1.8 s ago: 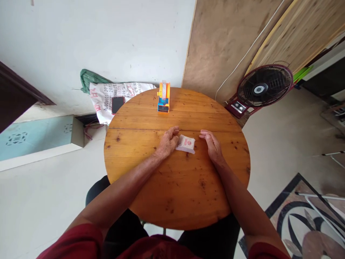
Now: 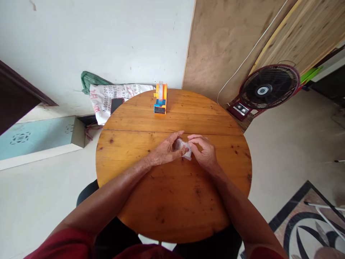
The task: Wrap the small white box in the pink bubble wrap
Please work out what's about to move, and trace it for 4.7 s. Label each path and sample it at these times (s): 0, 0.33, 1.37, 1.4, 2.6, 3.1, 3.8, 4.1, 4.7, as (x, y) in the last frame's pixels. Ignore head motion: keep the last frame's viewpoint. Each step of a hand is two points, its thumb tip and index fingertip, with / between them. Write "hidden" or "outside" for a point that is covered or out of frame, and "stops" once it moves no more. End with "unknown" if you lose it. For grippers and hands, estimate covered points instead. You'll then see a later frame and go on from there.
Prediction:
small white box with red logo: (183, 147) hidden hidden hidden (181, 160) (185, 150) stops
pink bubble wrap sheet: (184, 149) (185, 150) (183, 157) (182, 156) (183, 150) (184, 140) (179, 141) (179, 149) (182, 154)
left hand: (185, 151)/(184, 133) (185, 158)/(187, 134) (189, 151)/(186, 151) (189, 151)/(186, 152) (184, 147)/(174, 140) (168, 127)/(163, 129) (176, 145)/(180, 134) (173, 172)/(181, 170) (180, 149)/(183, 142)
right hand: (190, 143)/(188, 145) (198, 139)/(195, 141) (209, 131)/(207, 132) (209, 131)/(208, 131) (196, 135)/(188, 136) (206, 129)/(202, 129) (197, 150)/(186, 139) (201, 138)/(192, 143) (199, 146)/(192, 140)

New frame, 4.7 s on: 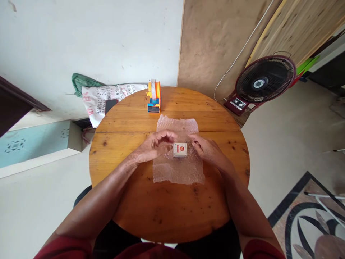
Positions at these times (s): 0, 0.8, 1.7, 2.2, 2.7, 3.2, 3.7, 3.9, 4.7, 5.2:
small white box with red logo: (180, 150) (183, 149) (221, 147) stops
left hand: (174, 148)/(178, 140) (181, 164)/(183, 130) (179, 163)/(185, 145) (178, 165)/(183, 143) (169, 140)/(167, 129) (174, 160)/(176, 137) (170, 157)/(172, 136) (168, 158)/(171, 136) (178, 173)/(186, 152) (183, 173)/(189, 150)
right hand: (195, 144)/(188, 138) (185, 155)/(183, 148) (173, 163)/(166, 156) (188, 139)/(188, 129) stops

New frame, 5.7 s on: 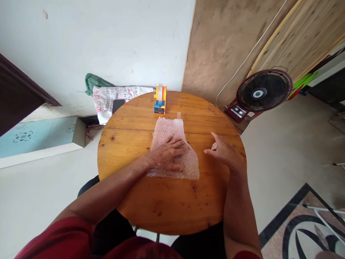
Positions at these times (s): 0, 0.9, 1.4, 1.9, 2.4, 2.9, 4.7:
small white box with red logo: (215, 147) (166, 164) (186, 139) (180, 149) stops
pink bubble wrap sheet: (172, 150) (173, 148) (174, 147) (173, 150) (174, 149) (174, 149) (180, 140)
right hand: (207, 148)/(212, 132) (166, 167)/(160, 152) (183, 134)/(182, 131) (180, 157)/(174, 140) (178, 155)/(175, 146) (178, 157)/(176, 147) (190, 140)/(183, 140)

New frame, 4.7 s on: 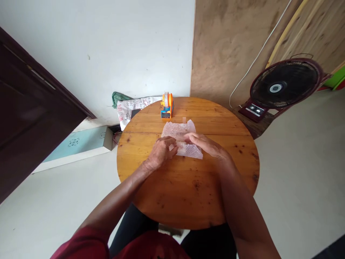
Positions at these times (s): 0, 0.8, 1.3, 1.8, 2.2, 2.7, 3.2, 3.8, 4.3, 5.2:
pink bubble wrap sheet: (181, 140) (179, 139) (178, 140) (177, 140) (177, 139) (174, 140) (174, 140) (172, 142) (174, 141) (178, 139)
left hand: (176, 147)/(176, 148) (182, 145)/(177, 148) (179, 145)/(177, 149) (182, 147)/(175, 147) (181, 146)/(175, 147) (179, 146)/(175, 144) (176, 145)/(175, 143) (159, 153)/(160, 150) (177, 156)/(183, 148) (176, 152)/(181, 142)
right hand: (188, 138)/(184, 140) (185, 145)/(188, 147) (185, 145)/(187, 147) (184, 144)/(186, 147) (185, 143)/(187, 143) (183, 146)/(179, 150) (182, 151)/(179, 151) (184, 152)/(180, 152) (185, 151)/(180, 148) (188, 156)/(181, 142)

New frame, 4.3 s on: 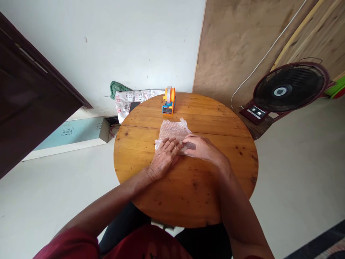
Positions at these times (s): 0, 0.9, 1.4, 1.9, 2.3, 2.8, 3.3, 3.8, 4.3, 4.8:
small white box with red logo: (183, 147) (182, 145) (182, 139) (181, 136) (181, 134) (179, 133) hidden hidden hidden hidden
pink bubble wrap sheet: (175, 138) (179, 137) (178, 136) (178, 135) (178, 134) (178, 133) (180, 133) (182, 133) (184, 133) (186, 133)
left hand: (178, 154)/(184, 146) (176, 150)/(182, 140) (179, 144)/(182, 137) (180, 133)/(179, 132) (181, 134)/(177, 133) (165, 133)/(160, 134) unknown
right hand: (186, 150)/(181, 146) (188, 155)/(182, 140) (190, 145)/(185, 140) (193, 134)/(190, 134) (190, 134)/(185, 132) (185, 139)/(179, 137) (185, 138)/(180, 137) (184, 141)/(179, 134) (185, 143)/(178, 135) (191, 139)/(182, 139)

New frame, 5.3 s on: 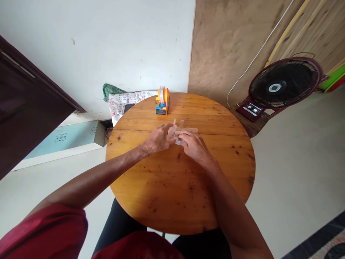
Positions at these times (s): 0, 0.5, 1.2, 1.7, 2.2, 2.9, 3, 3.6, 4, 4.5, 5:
small white box with red logo: hidden (175, 135) (169, 147) (166, 159) (165, 158) (168, 158) (167, 158) (168, 159) (168, 159) (164, 161) (164, 159)
pink bubble wrap sheet: (180, 135) (175, 135) (171, 141) (168, 149) (168, 149) (168, 148) (169, 148) (168, 148) (168, 147) (163, 145) (162, 147)
left hand: (172, 139)/(173, 127) (162, 141)/(169, 127) (162, 157)/(166, 151) (161, 168)/(167, 158) (162, 162)/(163, 152) (167, 155)/(163, 157) (167, 155)/(163, 158) (167, 155)/(163, 157) (167, 156)/(163, 157) (164, 156)/(163, 156) (152, 155)/(146, 156)
right hand: (185, 140)/(176, 140) (178, 141)/(176, 131) (175, 145)/(171, 144) (173, 152)/(172, 156) (171, 161)/(177, 162) (175, 155)/(178, 158) (174, 156)/(177, 158) (174, 153)/(177, 156) (175, 152)/(176, 153) (167, 158)/(167, 162) (168, 159)/(168, 162)

